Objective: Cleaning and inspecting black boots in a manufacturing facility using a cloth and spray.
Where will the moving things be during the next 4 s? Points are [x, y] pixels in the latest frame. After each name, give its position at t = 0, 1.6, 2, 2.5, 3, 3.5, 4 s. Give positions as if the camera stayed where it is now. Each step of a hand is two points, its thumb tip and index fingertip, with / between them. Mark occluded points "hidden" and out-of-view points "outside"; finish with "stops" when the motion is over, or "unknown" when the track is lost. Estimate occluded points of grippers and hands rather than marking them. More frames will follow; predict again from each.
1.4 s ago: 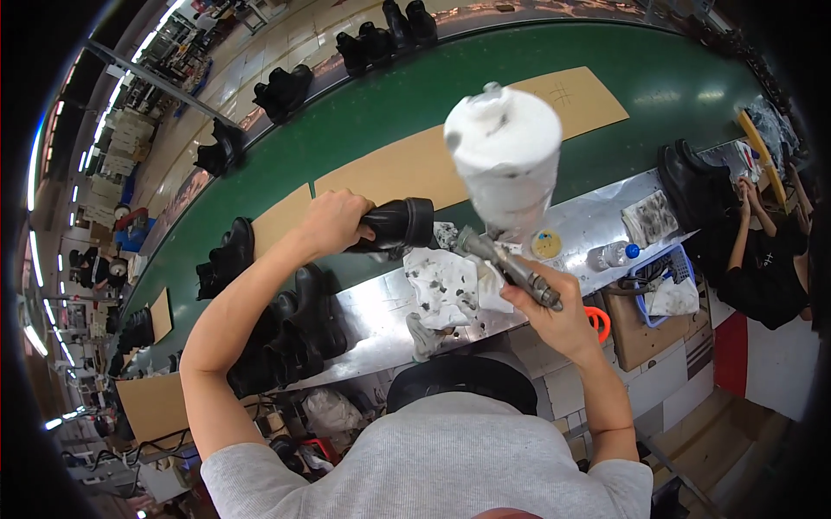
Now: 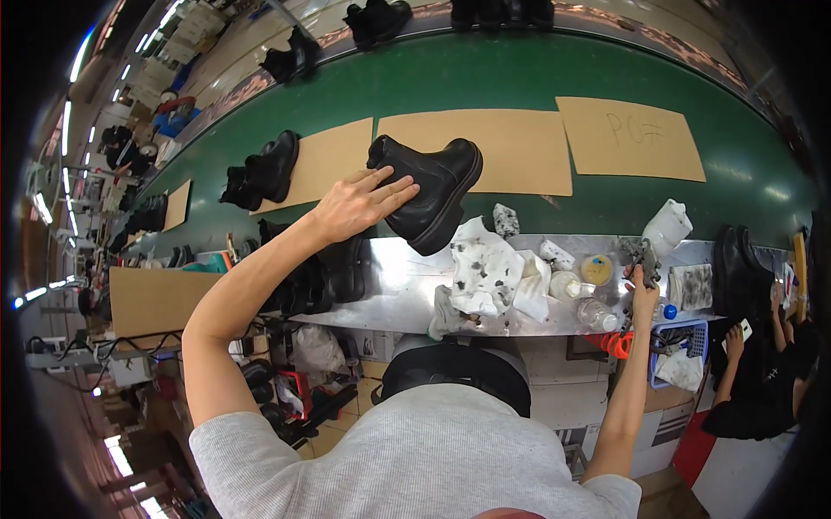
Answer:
black ankle boot: [428, 188] [347, 231] [342, 220] [340, 229] [379, 258] [394, 251] [359, 256]
black ankle boot: [344, 269] [344, 269] [344, 269] [344, 269] [325, 254] [306, 241] [302, 259]
left hand: [385, 207]/[413, 185] [362, 259]/[383, 238] [363, 243]/[383, 219] [362, 263]/[380, 246] [375, 247]/[344, 205] [350, 233]/[350, 199] [345, 242]/[361, 250]
right hand: [637, 266]/[631, 269] [400, 281]/[418, 242] [404, 267]/[407, 257] [486, 244]/[477, 254] [387, 244]/[442, 214] [428, 234]/[444, 210] [423, 221]/[407, 235]

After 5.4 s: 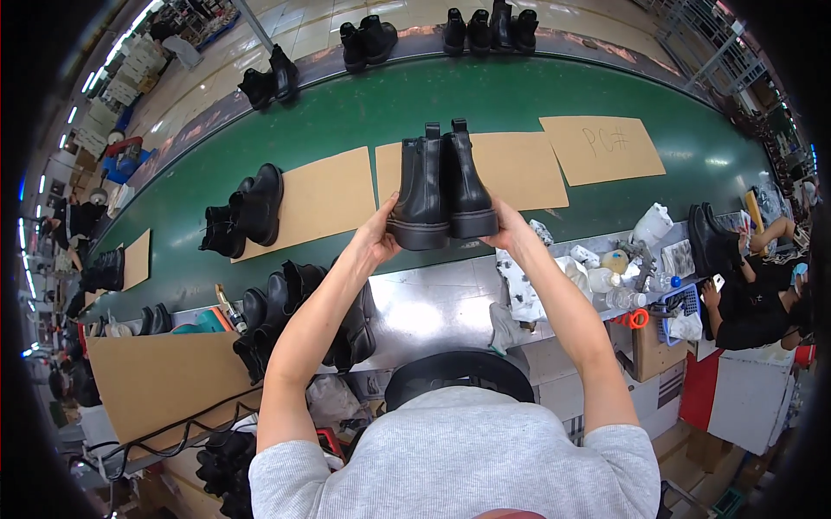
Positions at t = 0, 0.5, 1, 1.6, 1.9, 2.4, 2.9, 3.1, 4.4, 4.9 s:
black ankle boot: [467, 188] [468, 194] [443, 278] stops
black ankle boot: [421, 192] [421, 196] [338, 213] [458, 208] [509, 217] [525, 281] [517, 344] [515, 346] [503, 340] [504, 339]
black-stained white cloth: [522, 288] [522, 288] [522, 288] [539, 282] [593, 336] [601, 390] [606, 344] [606, 357] [562, 391] [564, 391]
clear plastic bottle: [623, 300] [623, 300] [623, 300] [623, 300] [623, 300] [623, 300] [605, 303] [627, 307] [618, 306] [618, 306]
left hand: [398, 194]/[408, 209] [395, 201]/[407, 215] [347, 213]/[371, 209] [417, 199]/[444, 203] [471, 197]/[480, 208] [499, 250]/[487, 251] [504, 307]/[479, 302] [509, 305]/[480, 305] [520, 309]/[482, 308] [521, 308]/[483, 309]
right hand: [478, 181]/[462, 193] [480, 191]/[462, 201] [488, 290]/[498, 272] [544, 279]/[549, 275] [618, 341]/[617, 334] [623, 353]/[623, 346] [629, 309]/[631, 293] [613, 338]/[618, 317] [526, 372]/[531, 367] [526, 369]/[531, 365]

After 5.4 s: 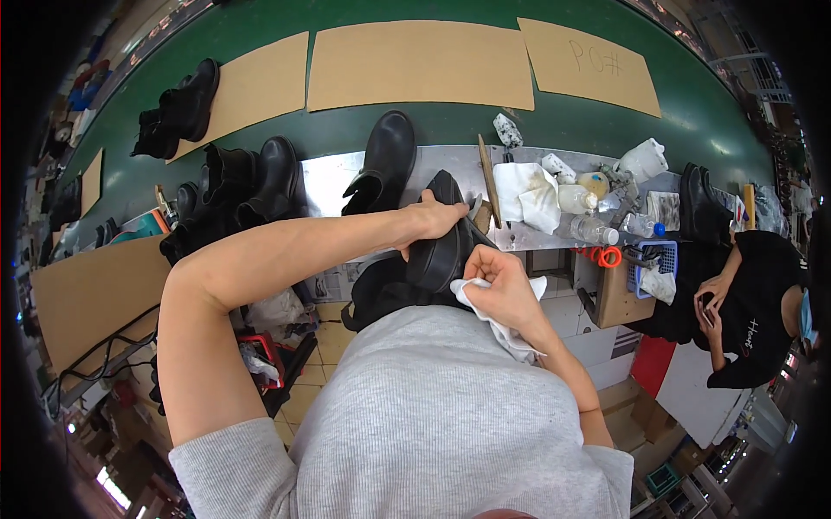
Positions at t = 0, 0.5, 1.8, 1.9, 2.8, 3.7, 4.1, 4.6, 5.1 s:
right hand: [463, 289]/[471, 286] [465, 276]/[474, 276] [465, 269]/[471, 274] [462, 281]/[469, 282] stops

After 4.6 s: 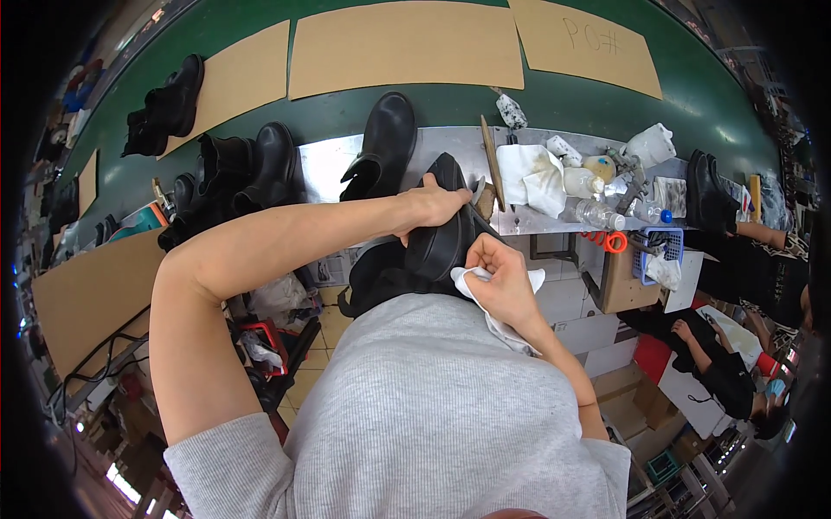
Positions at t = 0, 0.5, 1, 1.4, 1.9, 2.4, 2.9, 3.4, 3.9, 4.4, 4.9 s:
black-stained white cloth: [496, 311] [496, 311] [502, 308] [506, 301] [507, 309] [500, 295] [494, 304] [487, 297] [494, 309] [493, 298] [509, 177]
left hand: [472, 194]/[427, 185] [473, 194]/[427, 185] [471, 195]/[426, 184] [469, 196]/[424, 186] [467, 197]/[424, 185] [463, 197]/[422, 188] [462, 197]/[421, 186] [461, 197]/[419, 185] [461, 197]/[420, 186] [461, 197]/[420, 187] [427, 154]/[424, 170]
right hand: [463, 273]/[474, 272] [464, 272]/[477, 270] [468, 266]/[477, 265] [467, 248]/[476, 256] [467, 275]/[470, 263] [462, 261]/[460, 247] [456, 260]/[456, 249] [454, 250]/[457, 245] [452, 256]/[456, 257] [460, 251]/[461, 244] [542, 160]/[548, 148]

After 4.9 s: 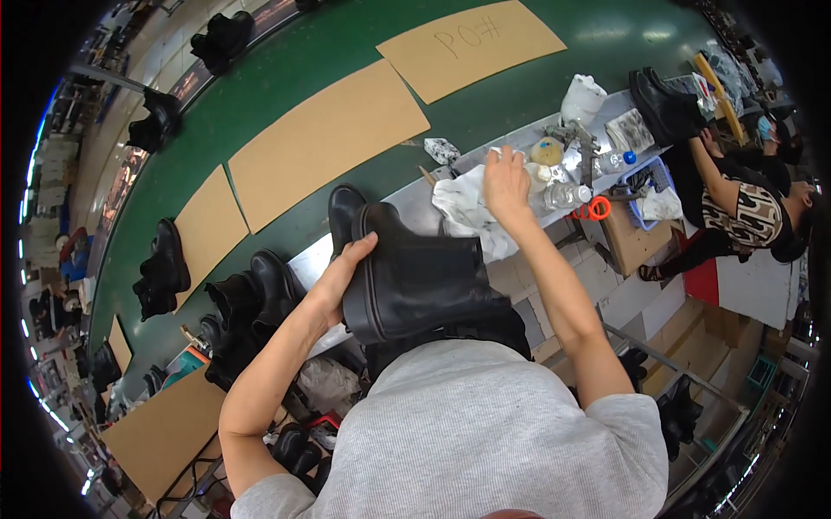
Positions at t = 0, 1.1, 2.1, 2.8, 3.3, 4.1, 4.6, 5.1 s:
black ankle boot: [413, 279] [432, 261] [440, 277] [420, 291] stops
yellowish white cloth: hidden [526, 216] [557, 224] [477, 310] [473, 323] [476, 316] [478, 319] [480, 326]
left hand: [377, 236]/[387, 245] [399, 223]/[408, 234] [408, 243]/[415, 257] [429, 252]/[407, 261] stops
right hand: [490, 176]/[490, 163] [535, 190]/[535, 171] [556, 180]/[550, 172] [445, 311]/[441, 288] [450, 320]/[439, 288] [447, 312]/[441, 295] [445, 309]/[443, 298] [454, 320]/[453, 305]

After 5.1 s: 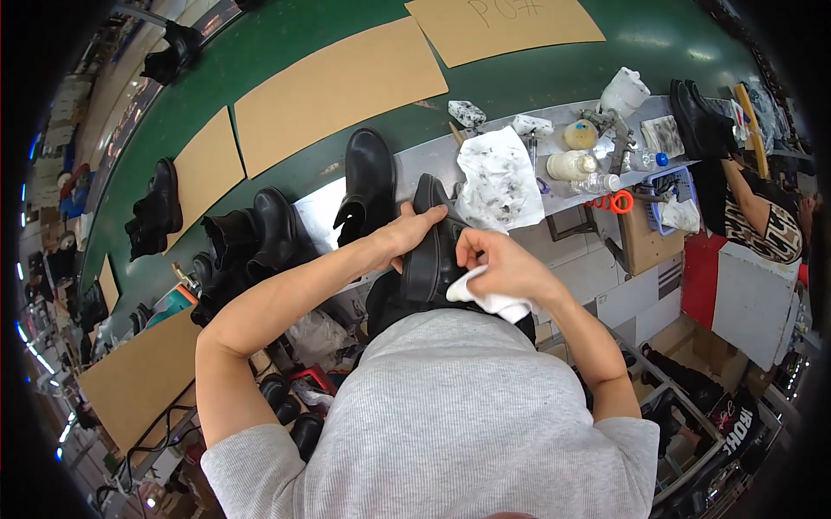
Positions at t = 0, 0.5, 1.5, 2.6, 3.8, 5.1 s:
black ankle boot: [432, 249] [442, 185] [371, 192] hidden hidden [381, 199]
yellowish white cloth: [487, 296] [516, 219] [526, 161] stops
metal rack of boots: [664, 418] [664, 418] [664, 418] [664, 418] [664, 426] [655, 384]
left hand: [445, 206]/[420, 218] [411, 183]/[435, 190] [299, 198]/[298, 201] [352, 116]/[336, 104] [366, 136]/[342, 120] [286, 195]/[280, 205]
right hand: [465, 284]/[466, 269] [507, 178]/[488, 176] [396, 151]/[411, 159] [642, 458]/[657, 463] [632, 484]/[644, 485] [735, 365]/[741, 369]

